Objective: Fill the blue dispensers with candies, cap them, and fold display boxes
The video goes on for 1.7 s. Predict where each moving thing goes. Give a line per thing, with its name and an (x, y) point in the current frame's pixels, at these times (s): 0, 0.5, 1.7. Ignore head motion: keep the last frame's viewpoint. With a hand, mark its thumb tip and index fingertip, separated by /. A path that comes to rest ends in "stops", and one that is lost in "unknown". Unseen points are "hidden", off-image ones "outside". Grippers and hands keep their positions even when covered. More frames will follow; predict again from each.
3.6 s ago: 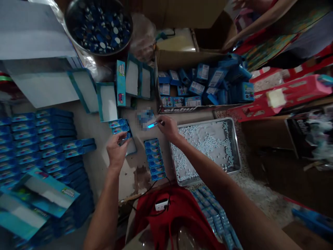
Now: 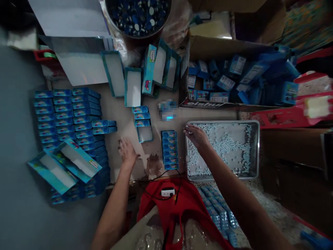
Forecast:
left hand: (138, 155)/(127, 138) (139, 156)/(129, 138) (159, 119)/(155, 111)
right hand: (186, 127)/(188, 125) (179, 112)/(180, 111) (199, 133)/(200, 131)

